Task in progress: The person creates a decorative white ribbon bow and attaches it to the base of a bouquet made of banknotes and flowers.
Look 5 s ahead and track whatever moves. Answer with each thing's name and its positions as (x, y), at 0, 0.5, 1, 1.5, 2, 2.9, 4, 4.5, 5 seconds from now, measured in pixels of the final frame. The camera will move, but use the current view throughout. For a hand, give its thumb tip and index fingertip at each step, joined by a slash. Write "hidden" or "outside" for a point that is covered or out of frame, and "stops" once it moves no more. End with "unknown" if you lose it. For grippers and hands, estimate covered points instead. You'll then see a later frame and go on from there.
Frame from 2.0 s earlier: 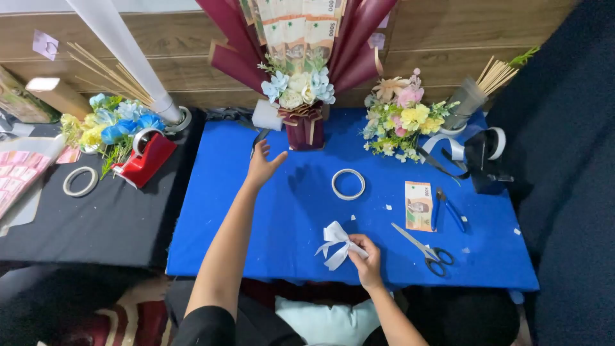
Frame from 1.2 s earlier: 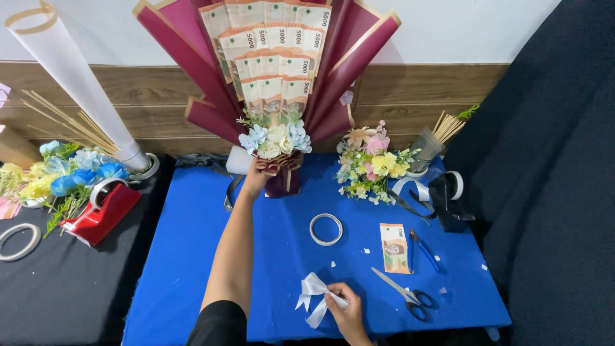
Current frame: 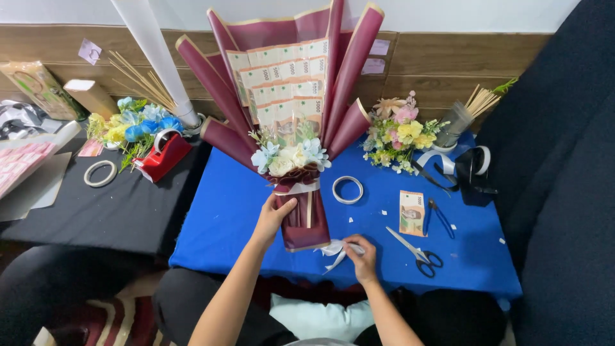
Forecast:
banknote and flower bouquet in maroon wrap: (290, 123) (302, 197) (309, 214) stops
white ribbon bow: (335, 250) (363, 262) (333, 274) (311, 281) (308, 285) (311, 268) (310, 267) (305, 264) (302, 266)
left hand: (293, 201)/(292, 195) (302, 265)/(299, 262) (304, 279)/(281, 293) (306, 282)/(304, 272) (302, 278)/(302, 279) (303, 261)/(289, 258) (302, 262)/(288, 258) (299, 263)/(285, 255) (290, 267)/(290, 264)
right hand: (345, 248)/(344, 243) (380, 257)/(377, 253) (348, 278)/(345, 271) (318, 287)/(315, 280) (314, 287)/(314, 279) (317, 264)/(328, 257) (317, 260)/(330, 252) (308, 270)/(306, 259) (310, 273)/(307, 258)

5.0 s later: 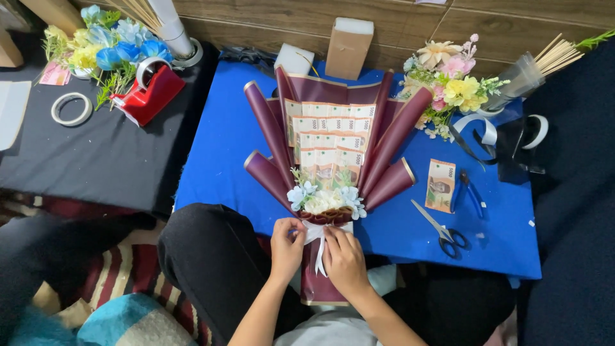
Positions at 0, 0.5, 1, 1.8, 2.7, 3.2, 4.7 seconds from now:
left hand: (304, 232)/(303, 229) (301, 234)/(310, 233) (305, 235)/(307, 226) (306, 240)/(311, 224) (305, 239)/(307, 224) (318, 234)/(295, 220) (321, 238)/(314, 225)
right hand: (327, 244)/(325, 228) (336, 245)/(337, 234) (346, 237)/(348, 235) (342, 241)/(346, 221) (340, 240)/(347, 219) (353, 232)/(360, 221) (349, 233)/(353, 217)

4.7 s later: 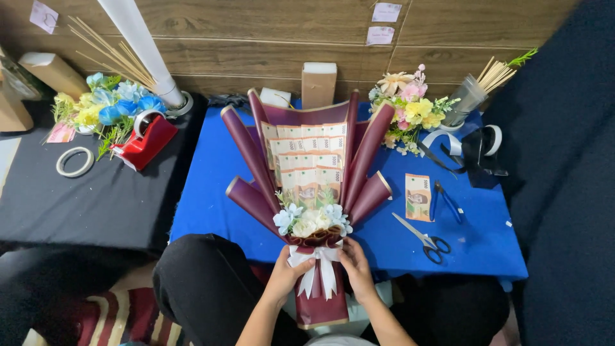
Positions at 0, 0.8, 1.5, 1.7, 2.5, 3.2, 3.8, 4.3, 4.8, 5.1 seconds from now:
banknote and flower bouquet in maroon wrap: (310, 191) (316, 180) (308, 197) (309, 203) (302, 195) (307, 199) (311, 200) stops
left hand: (312, 261)/(305, 250) (317, 265)/(307, 239) (310, 267)/(304, 254) (310, 269)/(305, 258) (259, 194)/(249, 174) (273, 188)/(271, 172) (263, 177)/(256, 162) (272, 185)/(264, 166) (269, 184)/(258, 165) (274, 189)/(258, 168)
right hand: (340, 254)/(342, 238) (345, 258)/(345, 250) (354, 249)/(352, 243) (354, 249)/(352, 244) (341, 198)/(337, 184) (334, 195)/(335, 179) (348, 175)/(350, 157) (334, 188)/(337, 167) (344, 177)/(349, 158) (343, 191)/(342, 175)

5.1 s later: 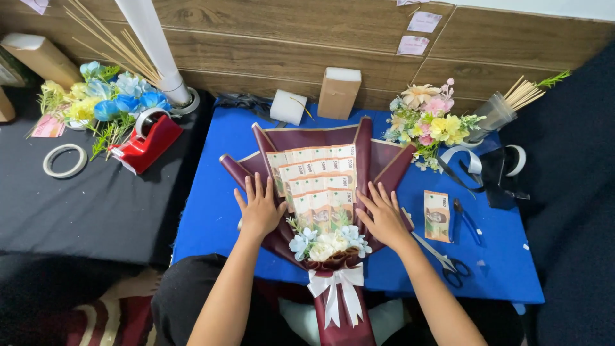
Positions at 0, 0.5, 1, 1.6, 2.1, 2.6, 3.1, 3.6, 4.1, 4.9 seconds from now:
banknote and flower bouquet in maroon wrap: (324, 213) (325, 213) (323, 217) (323, 217) (324, 219) (319, 217) (323, 202) (351, 146) (355, 150) (357, 155)
white ribbon bow: (336, 284) (336, 284) (336, 284) (336, 284) (336, 284) (328, 288) (331, 287) (340, 250) stops
left hand: (284, 203)/(268, 179) (291, 211)/(289, 195) (282, 236)/(275, 213) (281, 224)/(266, 204) (284, 236)/(276, 214) (316, 297)/(314, 304) (327, 298)/(320, 281) (340, 246)/(334, 218) (343, 250)/(342, 228) (344, 251)/(334, 227)
right hand: (358, 211)/(357, 193) (364, 224)/(362, 203) (365, 232)/(370, 209) (367, 222)/(375, 202) (376, 240)/(382, 219) (384, 244)/(393, 232) (358, 283)/(359, 254) (349, 243)/(356, 222) (349, 242)/(356, 224) (427, 215)/(432, 190)

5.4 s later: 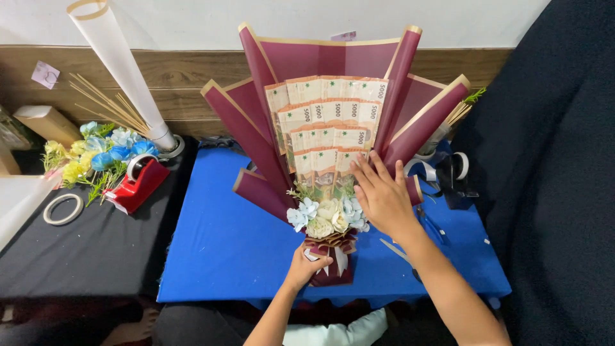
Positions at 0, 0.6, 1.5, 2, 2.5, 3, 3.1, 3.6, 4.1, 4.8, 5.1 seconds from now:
right hand: (356, 187)/(353, 162) (362, 177)/(377, 146) (366, 171)/(382, 139) (369, 168)/(384, 137) (369, 166)/(386, 137) (368, 166)/(387, 136) (364, 171)/(380, 139) (372, 165)/(401, 133) (374, 168)/(398, 138) (367, 181)/(374, 154) (363, 196)/(368, 169)

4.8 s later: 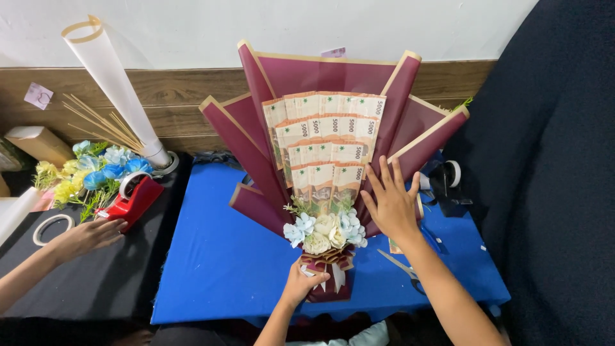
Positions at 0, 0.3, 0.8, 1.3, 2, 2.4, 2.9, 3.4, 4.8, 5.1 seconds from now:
left hand: (327, 277)/(321, 260) (326, 275)/(319, 259) (325, 276)/(320, 260) (326, 274)/(319, 263) (326, 275)/(320, 257) (326, 275)/(320, 259) (326, 275)/(319, 264) (326, 276)/(320, 273) (325, 275)/(320, 271) (327, 276)/(320, 258)
right hand: (363, 193)/(369, 166) (359, 209)/(364, 181) (376, 207)/(383, 182) (405, 185)/(415, 161) (362, 178)/(380, 149) (360, 201)/(368, 172) (377, 177)/(385, 151) (364, 228)/(369, 205) (395, 199)/(414, 190) (362, 223)/(365, 213)

